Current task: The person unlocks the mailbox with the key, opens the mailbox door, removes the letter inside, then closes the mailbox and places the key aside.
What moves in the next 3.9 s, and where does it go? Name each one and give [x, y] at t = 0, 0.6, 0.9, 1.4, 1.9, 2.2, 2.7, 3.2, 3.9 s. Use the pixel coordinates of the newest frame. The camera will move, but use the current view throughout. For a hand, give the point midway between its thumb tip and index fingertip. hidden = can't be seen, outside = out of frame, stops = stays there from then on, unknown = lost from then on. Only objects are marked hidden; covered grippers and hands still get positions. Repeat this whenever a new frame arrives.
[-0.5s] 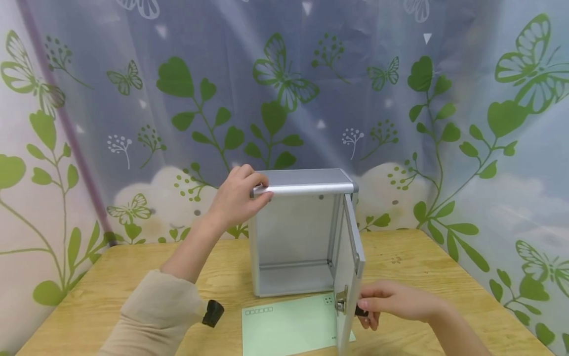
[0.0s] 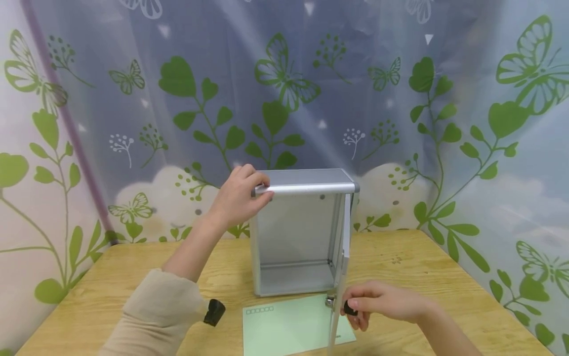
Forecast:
silver-framed mailbox door: [340, 277] [333, 275] [327, 273] [320, 269] [316, 267] [313, 263] [308, 256] [304, 250] [303, 246]
key with black head: [349, 308] [337, 305] [328, 302] [311, 296] [307, 292] [300, 288] [289, 279] [280, 267] [276, 259]
right hand: [345, 302] [335, 300] [329, 300] [310, 293] [303, 290] [299, 288] [288, 278] [278, 268] [273, 260]

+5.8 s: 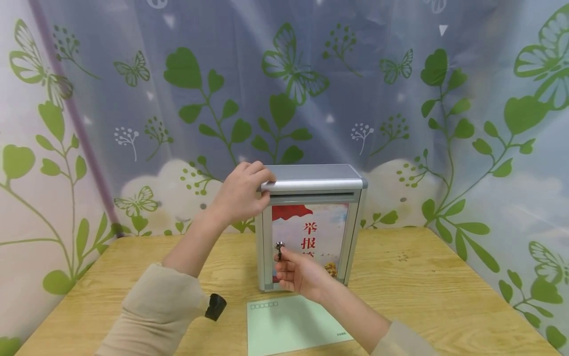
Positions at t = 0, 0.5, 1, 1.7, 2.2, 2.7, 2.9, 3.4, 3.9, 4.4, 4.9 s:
key with black head: [280, 251] [280, 251] [280, 251] [280, 251] [280, 251] [280, 251] [280, 250] [279, 250] [280, 256] [284, 262] [295, 277]
right hand: [278, 250] [279, 249] [280, 249] [278, 249] [278, 250] [277, 250] [275, 249] [276, 247] [278, 252] [281, 258] [294, 275]

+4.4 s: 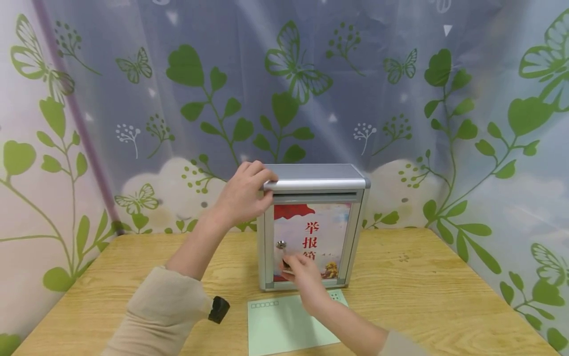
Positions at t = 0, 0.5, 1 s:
key with black head: [285, 261] [296, 276] [339, 296]
right hand: [283, 257] [296, 274] [337, 295]

